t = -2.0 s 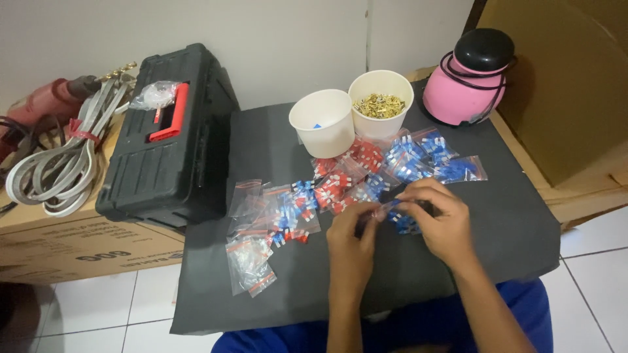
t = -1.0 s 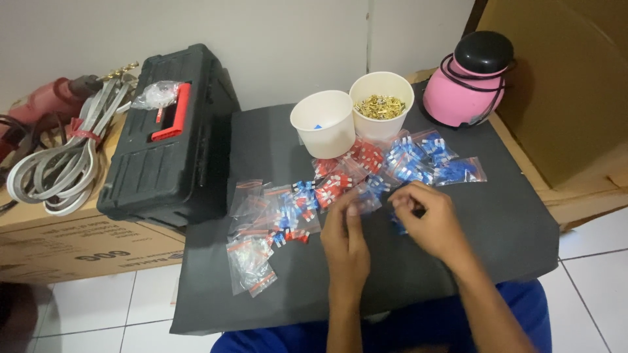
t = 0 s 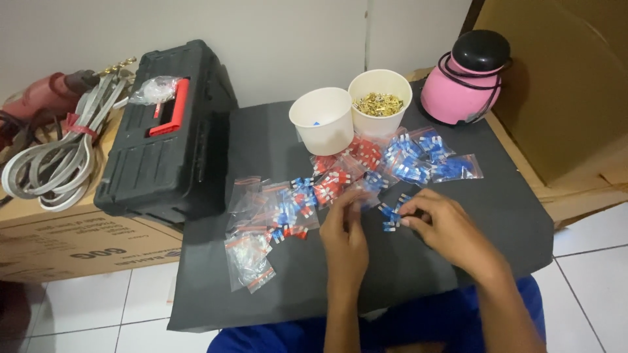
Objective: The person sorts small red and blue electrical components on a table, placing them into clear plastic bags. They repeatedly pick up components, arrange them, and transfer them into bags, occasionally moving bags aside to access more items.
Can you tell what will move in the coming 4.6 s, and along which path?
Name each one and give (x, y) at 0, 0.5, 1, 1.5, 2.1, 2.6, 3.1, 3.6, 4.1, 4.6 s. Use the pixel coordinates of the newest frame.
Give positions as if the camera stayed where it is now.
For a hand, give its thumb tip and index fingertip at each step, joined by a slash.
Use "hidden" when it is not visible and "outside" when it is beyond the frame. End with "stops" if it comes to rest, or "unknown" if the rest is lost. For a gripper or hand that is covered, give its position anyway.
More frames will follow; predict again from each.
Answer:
small clear zip bag: (364, 198) (365, 198) (370, 204) (372, 202) (361, 198) (363, 198) (377, 204) (378, 204) (375, 203) (374, 200)
blue blade fuse: (401, 218) (399, 212) (386, 189) (379, 190) hidden hidden hidden hidden hidden hidden
blue blade fuse: hidden hidden hidden hidden (388, 207) (389, 186) (388, 190) (384, 197) (386, 193) (383, 191)
left hand: (357, 206)/(363, 193) (361, 206)/(367, 197) (369, 213)/(367, 196) (372, 210)/(369, 194) (349, 200)/(356, 189) (357, 205)/(361, 196) (378, 213)/(374, 197) stops
right hand: (405, 223)/(402, 216) (401, 220)/(403, 211) (392, 195)/(393, 189) (391, 198)/(383, 188) (385, 211)/(387, 203) (399, 195)/(394, 187) (398, 197)/(393, 191) stops

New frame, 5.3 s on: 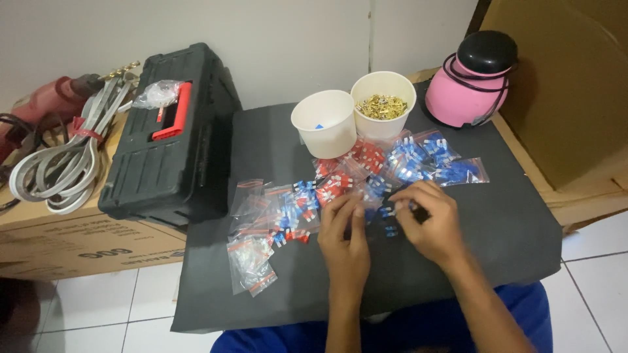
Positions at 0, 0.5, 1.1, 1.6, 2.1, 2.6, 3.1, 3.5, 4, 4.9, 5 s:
small clear zip bag: (365, 203) (359, 206) (361, 204) (361, 205) (367, 206) (376, 213) (376, 213) (376, 214) (363, 207) stops
blue blade fuse: (388, 212) (382, 211) (383, 210) (384, 211) (391, 199) (385, 206) (386, 205) (382, 208) hidden hidden hidden
left hand: (361, 207)/(362, 197) (352, 211)/(355, 197) (354, 212)/(354, 201) (352, 210)/(356, 203) (369, 214)/(368, 209) (380, 220)/(378, 207) (379, 218)/(374, 205) (379, 220)/(375, 207) (357, 211)/(366, 205) (364, 213)/(365, 205) (364, 213)/(364, 203)
right hand: (399, 207)/(393, 202) (384, 215)/(387, 210) (380, 218)/(384, 207) (382, 218)/(387, 206) (401, 203)/(397, 195) (396, 207)/(390, 203) (399, 207)/(393, 201) (396, 211)/(388, 205) (407, 195)/(404, 185) (400, 225)/(397, 217) (400, 220)/(398, 212)

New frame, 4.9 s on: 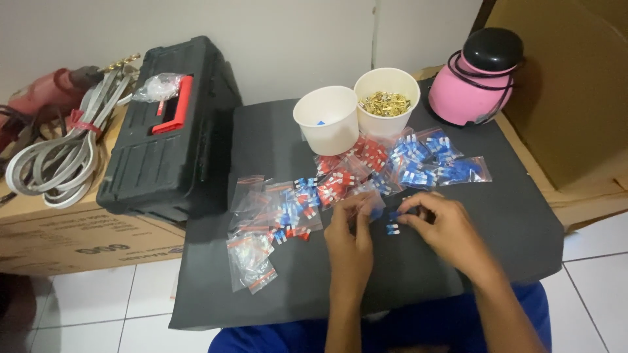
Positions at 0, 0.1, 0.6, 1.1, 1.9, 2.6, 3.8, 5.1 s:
small clear zip bag: (369, 206) (368, 207) (374, 201) (381, 205) (382, 205) (381, 206) (376, 207) (372, 202)
blue blade fuse: (395, 215) (395, 212) (400, 189) (399, 194) (391, 197) (389, 198) hidden hidden
blue blade fuse: (408, 201) (408, 201) (408, 201) (408, 201) (408, 201) (408, 201) (408, 201) (396, 187)
left hand: (369, 209)/(370, 201) (369, 210)/(369, 200) (367, 208)/(365, 190) (382, 216)/(381, 198) (382, 216)/(382, 198) (383, 217)/(383, 201) (374, 208)/(379, 201) (371, 208)/(369, 199)
right hand: (404, 222)/(401, 214) (404, 218)/(402, 209) (407, 199)/(407, 188) (405, 202)/(403, 192) (402, 202)/(396, 196) (398, 206)/(394, 195) (419, 188)/(416, 179) (399, 192)/(399, 183)

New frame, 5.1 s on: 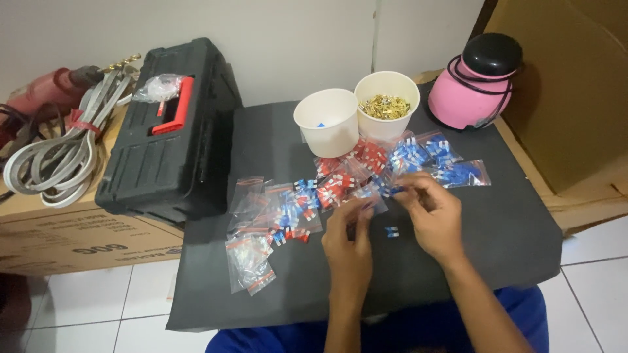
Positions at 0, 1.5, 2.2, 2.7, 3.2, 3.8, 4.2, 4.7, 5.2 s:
blue blade fuse: (394, 190) (387, 195) (386, 196) (381, 201) hidden hidden hidden hidden hidden
blue blade fuse: (391, 232) (391, 232) (391, 232) (391, 232) (390, 231) (389, 230) (387, 218) (396, 196) (401, 198)
left hand: (370, 211)/(368, 202) (377, 218)/(376, 202) (378, 217)/(375, 200) (371, 214)/(370, 202) (348, 211)/(354, 203) (361, 208)/(361, 196) (354, 209)/(356, 195) (363, 210)/(360, 193) (378, 214)/(374, 197)
right hand: (397, 195)/(397, 186) (397, 200)/(390, 195) (398, 200)/(392, 193) (392, 204)/(385, 195) (382, 218)/(380, 215) (388, 237)/(382, 229) (391, 217)/(385, 209) (403, 204)/(396, 191) (403, 205)/(395, 192)

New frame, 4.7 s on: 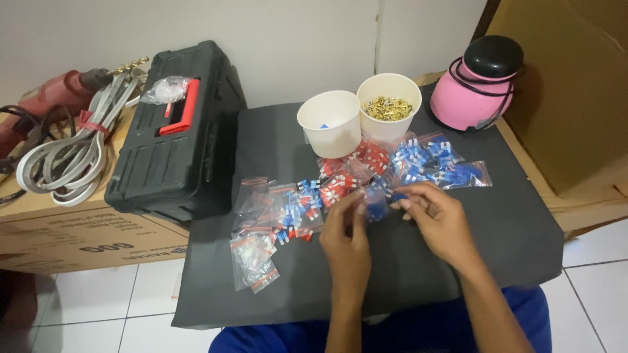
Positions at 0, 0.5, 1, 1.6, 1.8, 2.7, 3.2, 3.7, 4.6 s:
blue blade fuse: (397, 197) (402, 199) (390, 187) (388, 199) (384, 197) (381, 201) (381, 200) (379, 201) hidden
left hand: (364, 210)/(361, 194) (379, 214)/(376, 198) (364, 208)/(370, 198) (369, 213)/(369, 203) (371, 215)/(371, 202) (374, 214)/(373, 203) (376, 217)/(372, 203) (376, 218)/(371, 202) (369, 213)/(368, 205)
right hand: (405, 205)/(398, 192) (405, 206)/(397, 192) (394, 198)/(394, 182) (395, 210)/(394, 198) (392, 207)/(390, 198) (394, 206)/(387, 200) (390, 208)/(387, 201) (391, 208)/(386, 201) (386, 212)/(390, 188)

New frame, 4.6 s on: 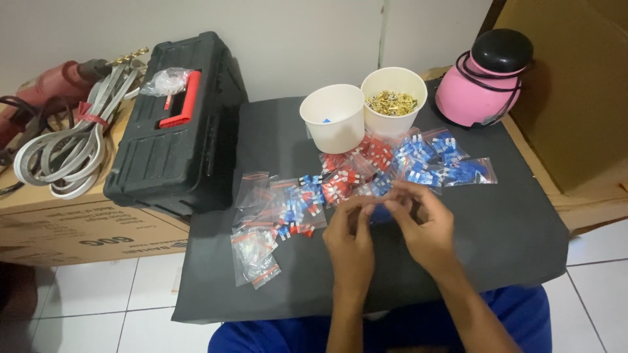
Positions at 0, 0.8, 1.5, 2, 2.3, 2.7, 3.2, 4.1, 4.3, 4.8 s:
small clear zip bag: (381, 209) (382, 208) (383, 208) (381, 209) (383, 210) (382, 209) (370, 205) (464, 172) (466, 159) (465, 167)
left hand: (372, 210)/(371, 201) (376, 212)/(366, 197) (381, 213)/(364, 189) (379, 214)/(364, 188) (382, 214)/(362, 187) (373, 212)/(356, 188) (359, 208)/(344, 191) (453, 192)/(456, 174) (461, 190)/(462, 168) (455, 204)/(453, 182)
right hand: (389, 209)/(393, 184) (392, 206)/(401, 179) (392, 209)/(401, 183) (389, 211)/(396, 184) (392, 209)/(401, 184) (396, 206)/(406, 181) (384, 211)/(385, 195) (470, 188)/(471, 172) (464, 191)/(467, 169) (474, 199)/(464, 178)

